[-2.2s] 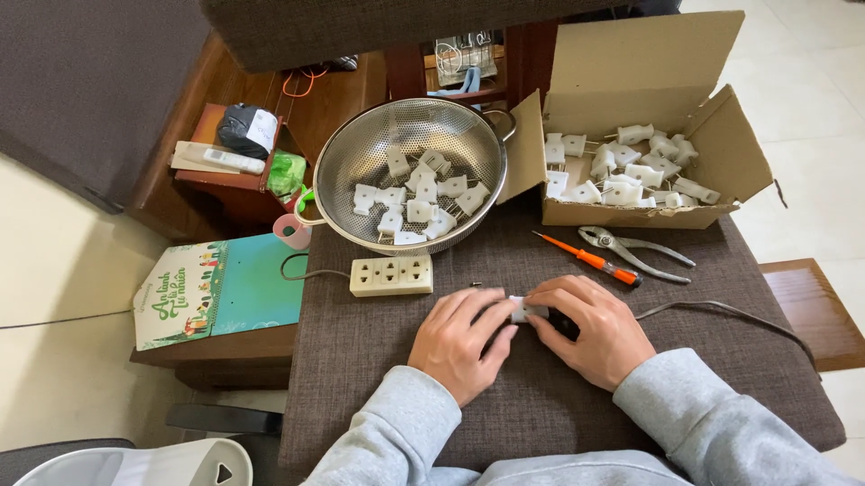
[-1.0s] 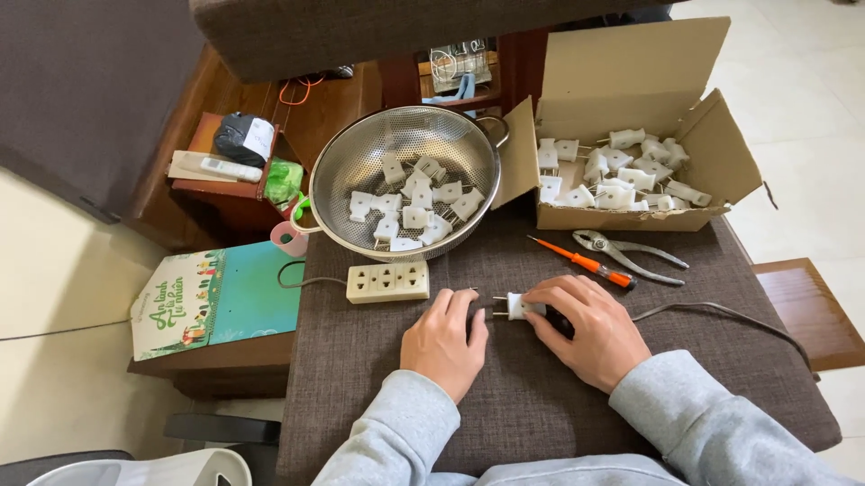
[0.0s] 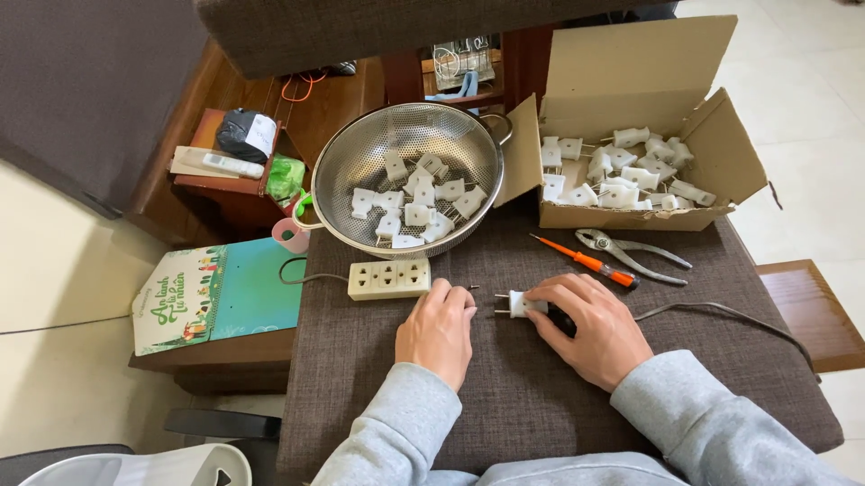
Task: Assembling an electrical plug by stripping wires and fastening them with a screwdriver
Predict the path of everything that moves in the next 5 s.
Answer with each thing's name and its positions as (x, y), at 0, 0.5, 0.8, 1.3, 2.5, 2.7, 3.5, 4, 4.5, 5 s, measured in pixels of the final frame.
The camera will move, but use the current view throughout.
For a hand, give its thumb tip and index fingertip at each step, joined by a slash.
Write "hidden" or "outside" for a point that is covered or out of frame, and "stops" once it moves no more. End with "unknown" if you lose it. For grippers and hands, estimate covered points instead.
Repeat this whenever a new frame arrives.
left hand: (470, 309)/(466, 313) (481, 304)/(478, 306) (502, 300)/(512, 294) (514, 305)/(519, 300) (518, 310)/(525, 301) (517, 309)/(523, 300) (520, 313)/(530, 302) (520, 313)/(532, 301) (520, 314)/(534, 299) (526, 313)/(527, 304)

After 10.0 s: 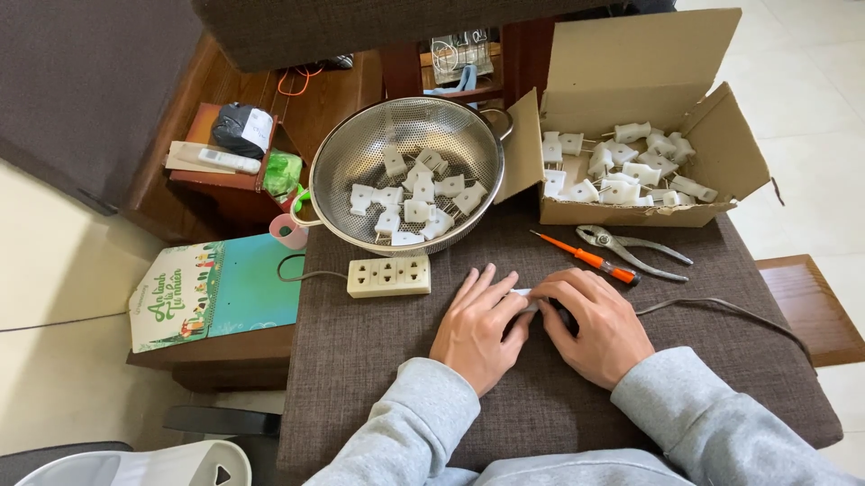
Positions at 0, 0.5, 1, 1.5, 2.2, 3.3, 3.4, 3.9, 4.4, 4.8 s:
white two-pin plug with cord: (523, 296) (527, 302) (541, 341) (540, 338) (523, 301) (529, 286) stops
left hand: (530, 315)/(524, 309) (536, 323)/(523, 319) (542, 342)/(532, 340) (548, 343)/(528, 340) (531, 311)/(515, 304) (529, 290)/(522, 286) (530, 292)/(523, 286) (527, 306)/(523, 283) stops
right hand: (542, 303)/(533, 295) (540, 303)/(534, 296) (503, 293)/(480, 281) (484, 287)/(488, 290) (546, 290)/(537, 284) (531, 303)/(528, 298) (531, 303)/(530, 298) (535, 299)/(529, 295) stops

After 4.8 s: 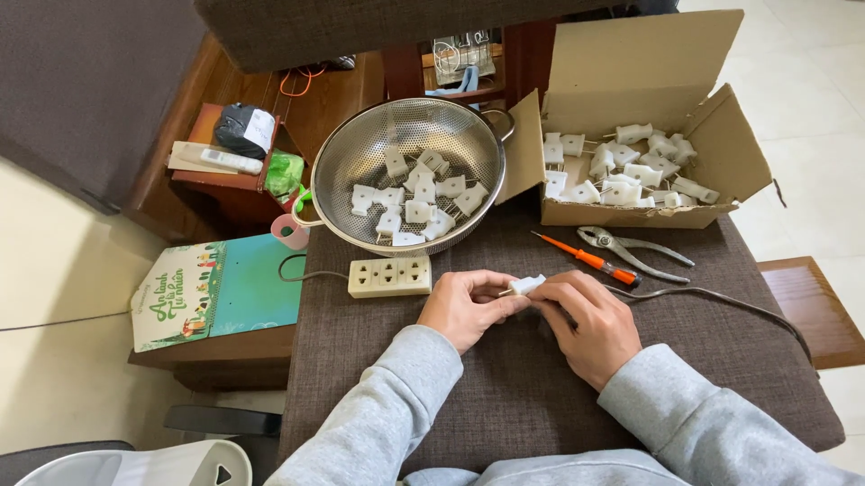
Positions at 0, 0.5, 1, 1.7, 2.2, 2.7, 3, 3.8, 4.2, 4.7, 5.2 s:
white two-pin plug with cord: (526, 285) (526, 289) (522, 294) (514, 281) (510, 271) stops
orange screwdriver: (592, 259) (592, 259) (592, 259) (589, 261) (622, 233) (594, 276) (587, 284) (584, 282) (583, 283) (580, 283) (575, 289)
left hand: (529, 305)/(520, 286) (531, 311)/(523, 287) (528, 316)/(518, 290) (518, 290)/(509, 281) (515, 279)/(511, 279) (517, 277)/(511, 277) (518, 278)/(510, 277) (525, 279)/(512, 282) (518, 284)/(509, 279) stops
right hand: (540, 298)/(532, 291) (538, 300)/(534, 290) (531, 300)/(528, 281) (594, 266)/(603, 253) (637, 249)/(632, 236) (608, 278)/(594, 268) (599, 286)/(586, 277) (596, 283)/(588, 278) (594, 283)/(586, 278) (589, 287)/(580, 280) (590, 294)/(580, 285)

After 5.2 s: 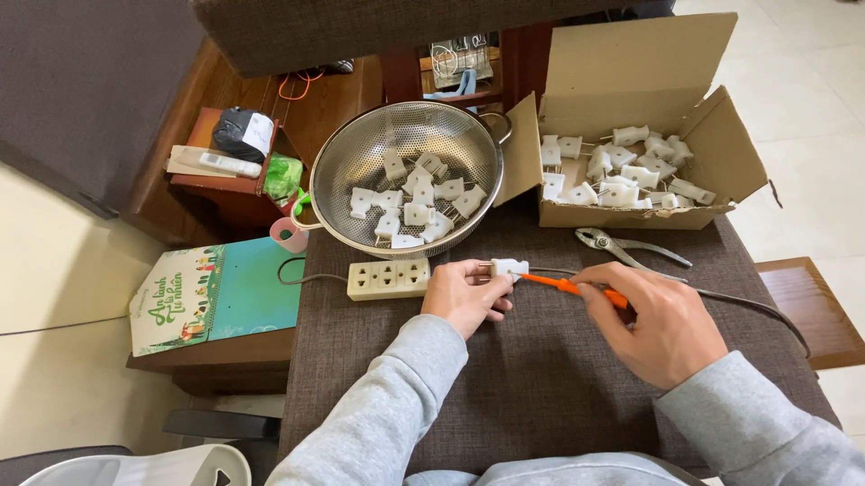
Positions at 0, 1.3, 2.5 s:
right hand: (589, 292)/(579, 284) (599, 282)/(590, 277) (568, 292)/(572, 282)

